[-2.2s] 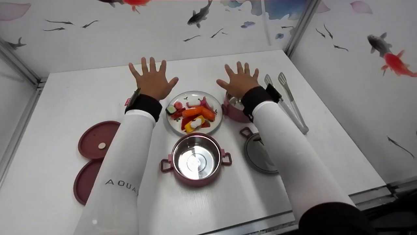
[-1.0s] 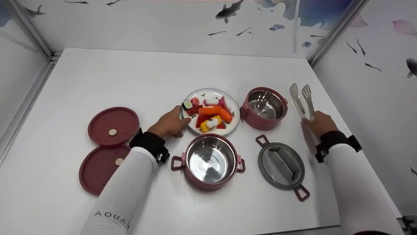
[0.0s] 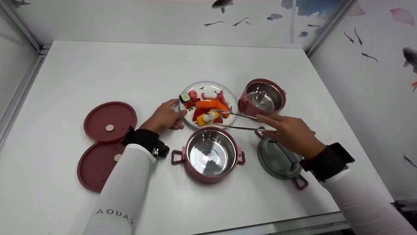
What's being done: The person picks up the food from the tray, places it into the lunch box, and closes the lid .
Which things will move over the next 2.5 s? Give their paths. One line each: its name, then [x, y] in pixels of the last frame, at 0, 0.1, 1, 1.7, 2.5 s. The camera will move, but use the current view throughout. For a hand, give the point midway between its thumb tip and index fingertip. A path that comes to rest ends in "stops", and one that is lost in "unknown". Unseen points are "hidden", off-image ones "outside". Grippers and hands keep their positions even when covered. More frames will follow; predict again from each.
metal tongs: [246, 122] [244, 121] [237, 113] [239, 139] [223, 117]
yellow egg sushi: [207, 118] [207, 118] [210, 115] [209, 143] [206, 151]
right hand: [263, 127] [263, 128] [262, 127] [271, 154] [265, 132]

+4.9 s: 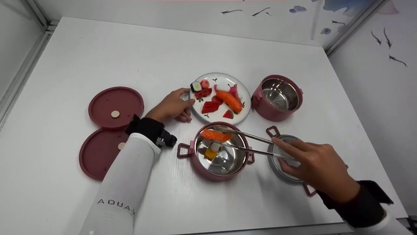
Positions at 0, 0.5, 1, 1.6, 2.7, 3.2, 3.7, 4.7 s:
metal tongs: [256, 144] [256, 140] [260, 112] [260, 108] [263, 114] [263, 145] [258, 155] [235, 98]
orange sausage: [230, 101] [230, 101] [230, 101] [229, 101] [232, 102] [225, 133] [216, 154] [214, 159]
right hand: [277, 151] [278, 146] [279, 121] [271, 114] [280, 123] [289, 154] [282, 162] [251, 105]

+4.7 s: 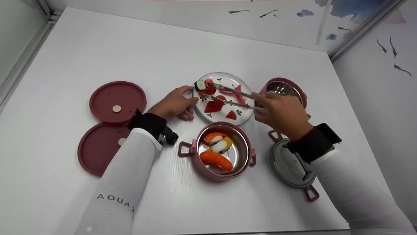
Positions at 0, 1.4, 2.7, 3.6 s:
metal tongs: [240, 99] [239, 99] [265, 140] [267, 116]
ridged red-brown toy food: [207, 92] [209, 91] [226, 116] [236, 163]
right hand: [255, 106] [257, 106] [290, 152] [287, 131]

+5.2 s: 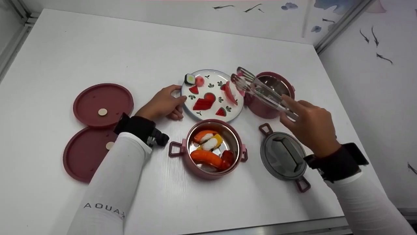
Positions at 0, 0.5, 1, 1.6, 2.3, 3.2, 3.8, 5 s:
metal tongs: [267, 95] [300, 104] [286, 102] [255, 104] [254, 107] [303, 107] [267, 109] [232, 113]
white and pink sushi: [242, 83] [277, 92] [263, 92] stops
pink toy shrimp: [230, 93] [230, 93] [230, 93] [230, 93] [227, 93] [276, 84] [272, 99] [272, 99]
right hand: [286, 106] [316, 116] [304, 115] [268, 114] [271, 118] [321, 120] [287, 123] [247, 121]

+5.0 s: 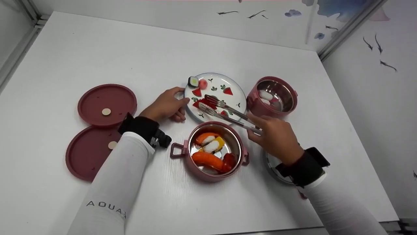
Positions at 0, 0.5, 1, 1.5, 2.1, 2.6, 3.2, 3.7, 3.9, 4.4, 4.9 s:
metal tongs: [235, 116] [252, 113] [308, 107] [315, 111] [273, 103] [225, 86] [230, 92] [232, 95] [247, 94] [300, 100] [281, 96]
red meat slice: [207, 104] [225, 97] [274, 82] [277, 99] stops
small round pink toy food: [203, 84] [203, 84] [203, 84] [203, 84] [203, 84] [203, 84] [203, 84] [205, 84] [218, 76] [276, 81] [271, 85]
right hand: [248, 125] [268, 124] [324, 123] [331, 126] [290, 117] [239, 96] [241, 102] [246, 106] [262, 104] [316, 114] [296, 110]

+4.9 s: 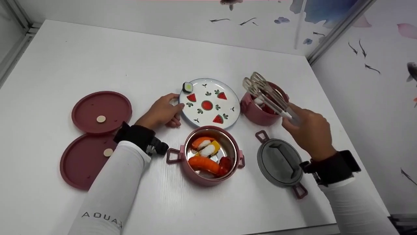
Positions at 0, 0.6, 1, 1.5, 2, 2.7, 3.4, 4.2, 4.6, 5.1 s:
metal tongs: [274, 100] [217, 99] [215, 98] [214, 99] [249, 97] [304, 111] [308, 113] [301, 116] stops
cucumber maki roll: [188, 87] [188, 87] [188, 87] [189, 88] [227, 79] [268, 109] stops
left hand: [187, 102] [187, 101] [187, 102] [187, 101] [187, 102] [187, 102] [187, 102] [186, 101] [187, 101] [176, 93]
right hand: [288, 113] [231, 108] [228, 108] [229, 107] [267, 109] [318, 124] [321, 124] [312, 127] stops

